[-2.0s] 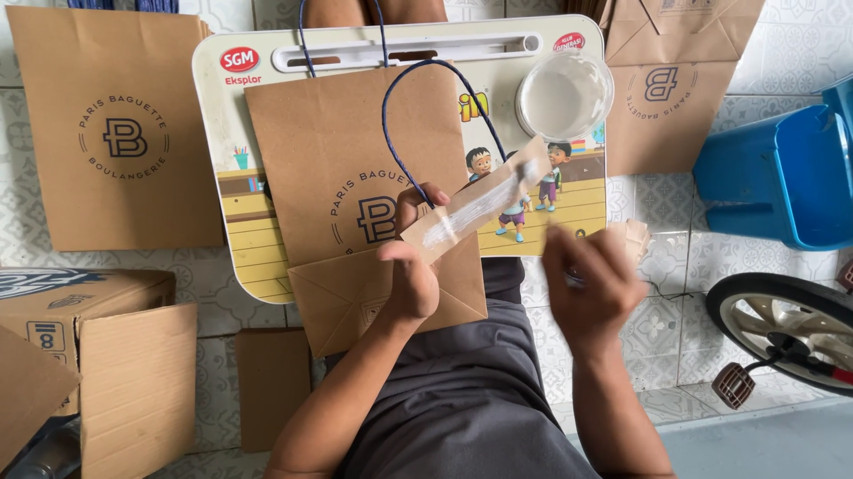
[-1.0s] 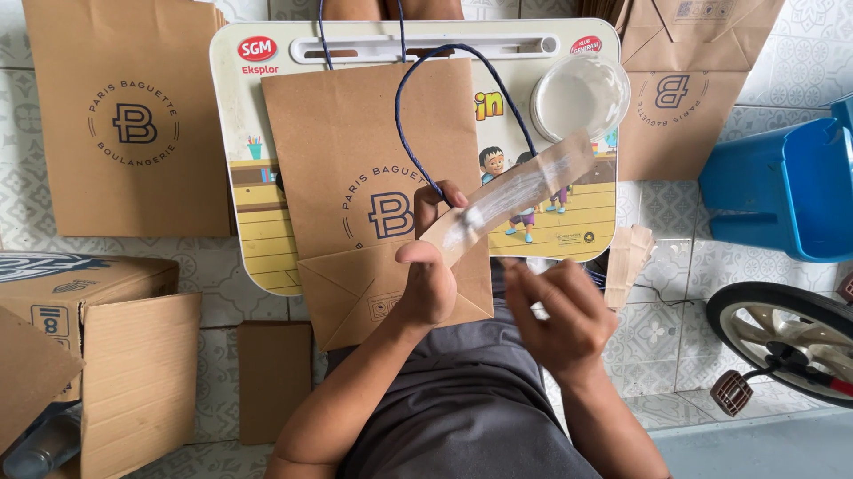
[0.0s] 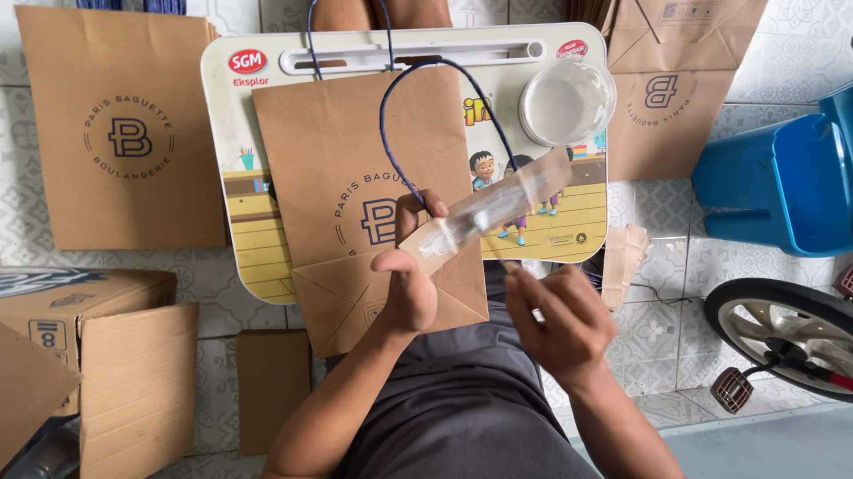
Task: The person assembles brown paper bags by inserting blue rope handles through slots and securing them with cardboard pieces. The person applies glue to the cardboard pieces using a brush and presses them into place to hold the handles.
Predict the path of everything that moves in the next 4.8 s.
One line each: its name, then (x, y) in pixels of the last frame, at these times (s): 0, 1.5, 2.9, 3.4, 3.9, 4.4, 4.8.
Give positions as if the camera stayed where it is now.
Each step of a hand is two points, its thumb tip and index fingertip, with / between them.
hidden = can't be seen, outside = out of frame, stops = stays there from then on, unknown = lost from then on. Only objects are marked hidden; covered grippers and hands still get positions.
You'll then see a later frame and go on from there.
brown Paris Baguette paper bag: (368, 206) (368, 206) (368, 206) (368, 206) (368, 206) (368, 206) (235, 260)
blue rope handle with cardboard strip: (486, 208) (472, 206) (441, 223) (462, 234) (504, 238) (505, 241) (512, 268)
thin glue brush: (498, 249) (513, 241) (609, 112) (545, 121) stops
left hand: (364, 273)/(440, 212) (361, 284)/(438, 213) (285, 236)/(393, 220) (299, 218)/(409, 233) (306, 253)/(382, 195) (246, 253)/(241, 214) (228, 306)/(135, 211)
right hand: (516, 272)/(513, 277) (527, 261)/(519, 267) (612, 122)/(620, 114) (469, 280)/(482, 210) (475, 278)/(488, 208) (481, 273)/(484, 228) (504, 307)/(501, 242)

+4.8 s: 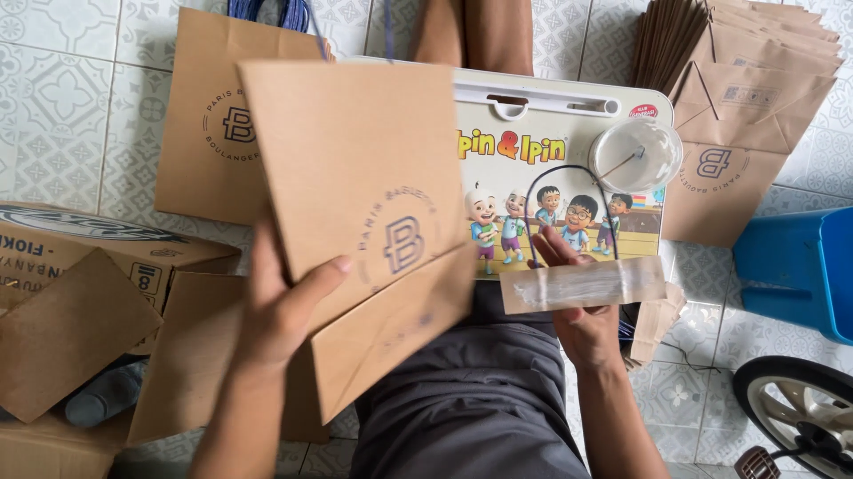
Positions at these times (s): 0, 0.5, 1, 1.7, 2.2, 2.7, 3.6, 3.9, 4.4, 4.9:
brown Paris Baguette paper bag: (367, 226) (440, 254) (452, 244) (464, 241) (473, 211) (474, 162) (479, 156) (468, 162) (455, 165) (453, 165)
blue rope handle with cardboard strip: (582, 283) (649, 289) (703, 287) (723, 117) (708, 39) (668, 35) (515, 84) (510, 98) (519, 111) (485, 101)
left hand: (351, 264)/(294, 173) (520, 231)/(559, 127) (471, 229)/(487, 177) (444, 153)/(430, 108) (452, 148)/(438, 115) (453, 132)/(464, 96) (440, 149)/(442, 154) (422, 152)/(432, 152) (426, 150)/(426, 143) (426, 132)/(425, 129)
right hand: (572, 316)/(573, 260) (640, 325)/(643, 261) (682, 319)/(691, 261) (677, 164)/(680, 112) (667, 81)/(682, 46) (660, 49)/(680, 11) (507, 115)/(513, 64) (503, 119)/(514, 83) (527, 122)/(530, 92) (493, 118)/(491, 93)

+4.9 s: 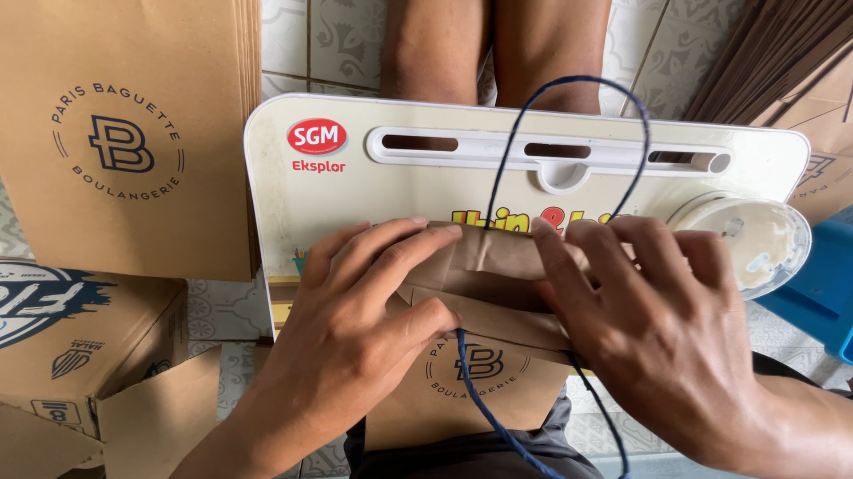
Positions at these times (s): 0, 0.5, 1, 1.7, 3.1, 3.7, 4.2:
brown Paris Baguette paper bag: (473, 353) (471, 338) (478, 333) (489, 300) (493, 280) stops
blue rope handle with cardboard strip: (533, 250) (507, 233) (509, 227) (519, 215) (517, 200) stops
left hand: (430, 300)/(430, 321) (458, 302)/(437, 275) (467, 276)/(442, 259) (446, 223)/(457, 235) (454, 217)/(459, 229) stops
right hand: (542, 266)/(543, 225) (527, 257)/(529, 227) (549, 237)/(547, 205) (574, 257)/(591, 230) (591, 220)/(578, 232) stops

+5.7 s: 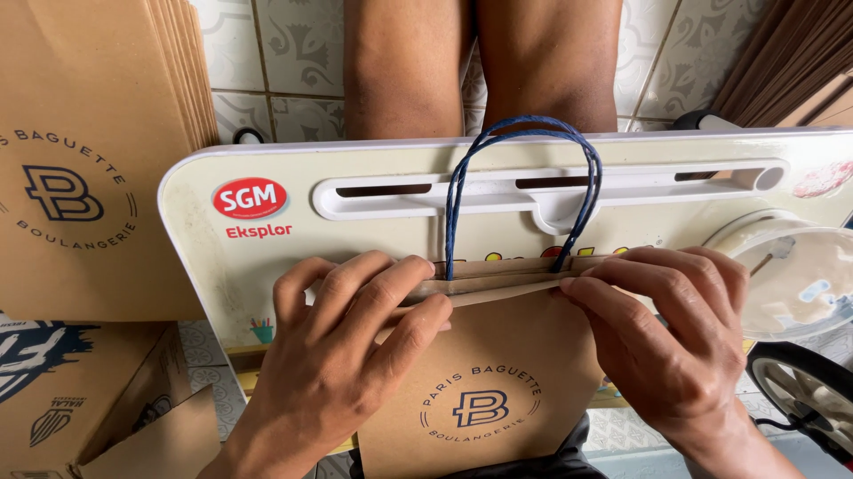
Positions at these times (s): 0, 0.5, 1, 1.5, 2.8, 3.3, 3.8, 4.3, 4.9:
brown Paris Baguette paper bag: (480, 383) (483, 397) (483, 380) (481, 372) (482, 371) (483, 394) (479, 425) (491, 452) (487, 448)
blue rope handle with cardboard strip: (504, 267) (507, 272) (505, 265) (504, 264) (506, 263) (505, 265) (500, 277) (504, 340) (505, 339)
left hand: (432, 293)/(435, 309) (429, 304)/(442, 336) (418, 302)/(440, 320) (422, 295)/(443, 310) (442, 298)/(451, 310) (434, 318)/(475, 290) (470, 337)/(483, 305) (478, 402)/(454, 352) (444, 384)/(448, 336)
right hand: (582, 275)/(570, 282) (610, 302)/(569, 313) (591, 297)/(566, 307) (596, 292)/(571, 300) (587, 294)/(573, 296) (500, 346)/(554, 273) (478, 360)/(531, 297) (495, 400)/(528, 364) (409, 446)/(456, 332)

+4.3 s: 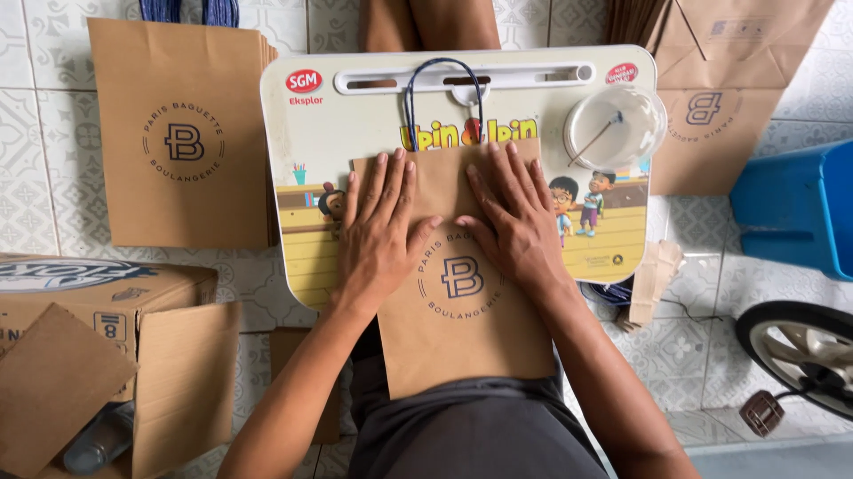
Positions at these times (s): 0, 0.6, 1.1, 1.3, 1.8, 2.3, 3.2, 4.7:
left hand: (441, 217)/(418, 164) (417, 209)/(415, 162) (421, 211)/(421, 162) (420, 209)/(420, 162) (429, 212)/(436, 167) (441, 210)/(437, 163) (443, 210)/(437, 160) (459, 212)/(445, 161)
right hand: (454, 219)/(466, 171) (394, 252)/(418, 154) (393, 244)/(420, 152) (393, 240)/(422, 155) (434, 235)/(471, 164) (437, 228)/(471, 162) (438, 227)/(478, 154) (434, 237)/(475, 153)

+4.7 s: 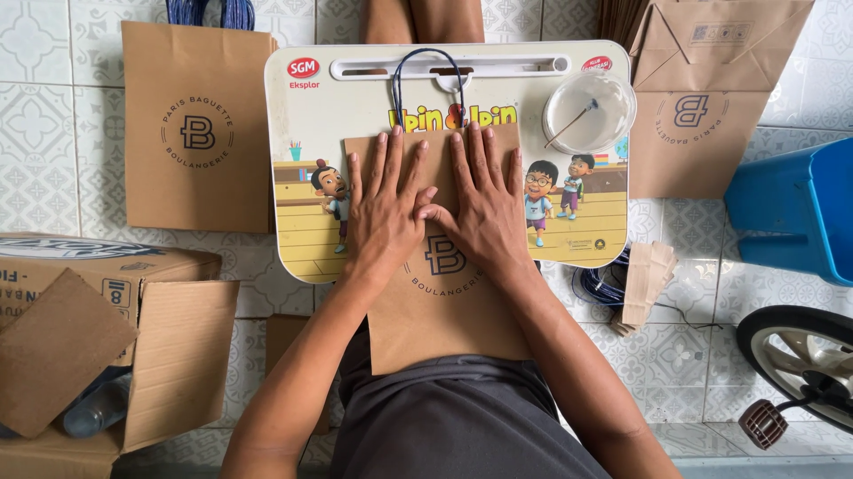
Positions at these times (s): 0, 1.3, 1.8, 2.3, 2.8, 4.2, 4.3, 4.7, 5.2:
brown Paris Baguette paper bag: (443, 247) (444, 246) (445, 257) (447, 279) (456, 294) (444, 292) (444, 291) (439, 292) (437, 293)
blue rope handle with cardboard strip: (432, 129) (430, 128) (447, 147) (487, 237) (482, 274) (471, 264) (471, 263) (466, 273) (462, 277)
left hand: (438, 190)/(426, 142) (424, 175)/(408, 121) (418, 170)/(388, 97) (441, 258)/(438, 228) (428, 279)/(430, 279) (399, 258)/(407, 264) (401, 259)/(405, 264) (374, 274)/(403, 267) (369, 265)/(394, 277)
right hand: (414, 212)/(455, 136) (436, 165)/(469, 111) (466, 179)/(491, 149) (486, 248)/(514, 193) (493, 256)/(493, 265) (522, 241)/(516, 248) (522, 241)/(515, 245) (525, 261)/(522, 244) (517, 263)/(514, 261)

